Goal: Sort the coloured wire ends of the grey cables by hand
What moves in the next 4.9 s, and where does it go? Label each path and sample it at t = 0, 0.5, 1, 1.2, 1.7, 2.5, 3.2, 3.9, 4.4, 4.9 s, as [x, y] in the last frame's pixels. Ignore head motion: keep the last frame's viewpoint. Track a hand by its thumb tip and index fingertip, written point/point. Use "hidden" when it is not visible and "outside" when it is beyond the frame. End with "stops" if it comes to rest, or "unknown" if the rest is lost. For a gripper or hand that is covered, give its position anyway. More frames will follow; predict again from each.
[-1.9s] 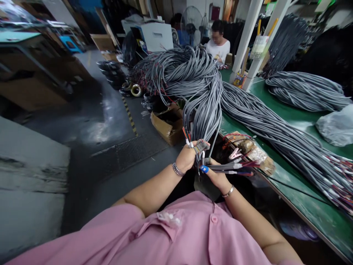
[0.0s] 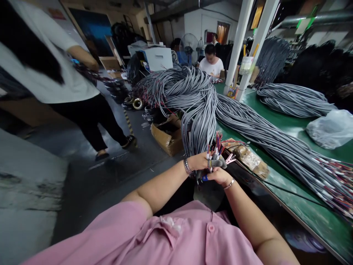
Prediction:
bunch of grey cables with coloured wire ends: [212, 160] [197, 155] [209, 167] [210, 169] [211, 167] [213, 165] [215, 168] [210, 165] [215, 167] [215, 167]
left hand: [219, 168]/[221, 168] [206, 156]/[205, 160] [216, 174]/[218, 172] [217, 177]/[220, 173] [216, 173]/[214, 170] [223, 171]/[218, 172] [221, 177]/[216, 175] [220, 172]/[214, 171] [223, 177]/[215, 175] [222, 175]/[215, 174]
right hand: [202, 179]/[200, 175] [210, 178]/[208, 171] [207, 183]/[209, 181] [201, 181]/[203, 174] [215, 178]/[214, 177] [224, 171]/[224, 173] [223, 170]/[222, 171] [235, 170]/[226, 171] [222, 172]/[221, 173] [223, 171]/[222, 172]

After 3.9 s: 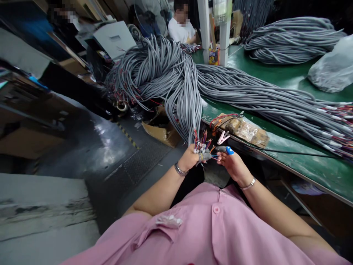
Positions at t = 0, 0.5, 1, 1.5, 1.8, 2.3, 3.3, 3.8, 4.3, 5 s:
bunch of grey cables with coloured wire ends: [201, 150] [206, 151] [206, 151] [205, 150] [205, 149] [205, 145] stops
left hand: [212, 156]/[206, 156] [216, 160]/[209, 159] [215, 158]/[209, 158] [216, 156]/[210, 158] [215, 154]/[211, 157] [216, 150]/[211, 154] [217, 150]/[210, 155] [218, 147]/[214, 152] [218, 149]/[212, 154] [217, 148]/[214, 152]
right hand: [229, 148]/[221, 151] [215, 155]/[216, 155] [215, 154]/[216, 154] [216, 152]/[218, 154] [216, 152]/[217, 154] [231, 138]/[221, 142] [234, 132]/[221, 138] [230, 131]/[224, 137] stops

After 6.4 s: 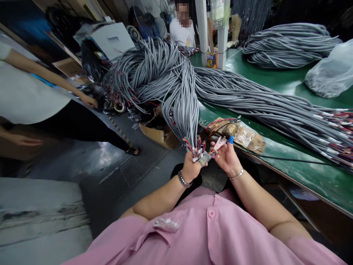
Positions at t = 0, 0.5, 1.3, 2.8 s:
right hand: [229, 136]/[218, 141] [214, 155]/[212, 155] [210, 155]/[212, 158] [213, 158]/[215, 162]

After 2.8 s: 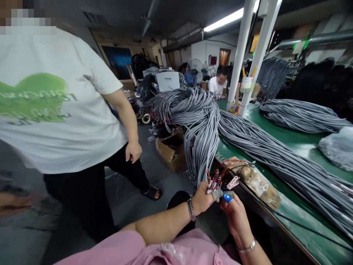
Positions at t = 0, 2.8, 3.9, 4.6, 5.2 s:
right hand: [226, 196]/[226, 201] [236, 183]/[231, 184] [239, 177]/[229, 180] [238, 181]/[233, 186] [240, 181]/[232, 182]

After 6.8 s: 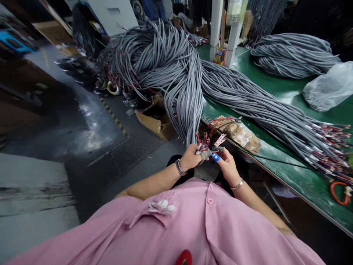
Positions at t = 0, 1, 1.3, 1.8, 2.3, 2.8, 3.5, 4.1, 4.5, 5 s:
right hand: [214, 156]/[214, 151] [212, 154]/[212, 152] [222, 147]/[216, 148] [227, 138]/[218, 142] [227, 136]/[219, 139] [226, 138]/[220, 138] [226, 135]/[220, 139] [226, 135]/[220, 139] [231, 137]/[218, 140] [213, 153]/[212, 153]

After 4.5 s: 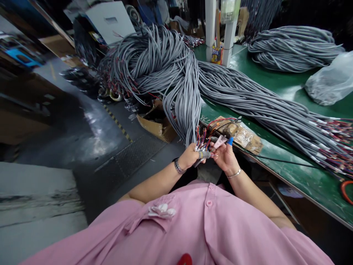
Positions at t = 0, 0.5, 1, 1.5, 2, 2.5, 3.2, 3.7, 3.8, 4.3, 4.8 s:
right hand: [230, 139]/[217, 142] [212, 156]/[211, 156] [213, 157]/[213, 154] [210, 154]/[211, 154] [209, 153]/[210, 152] [208, 153]/[210, 152] [225, 142]/[217, 145] [226, 138]/[218, 141] stops

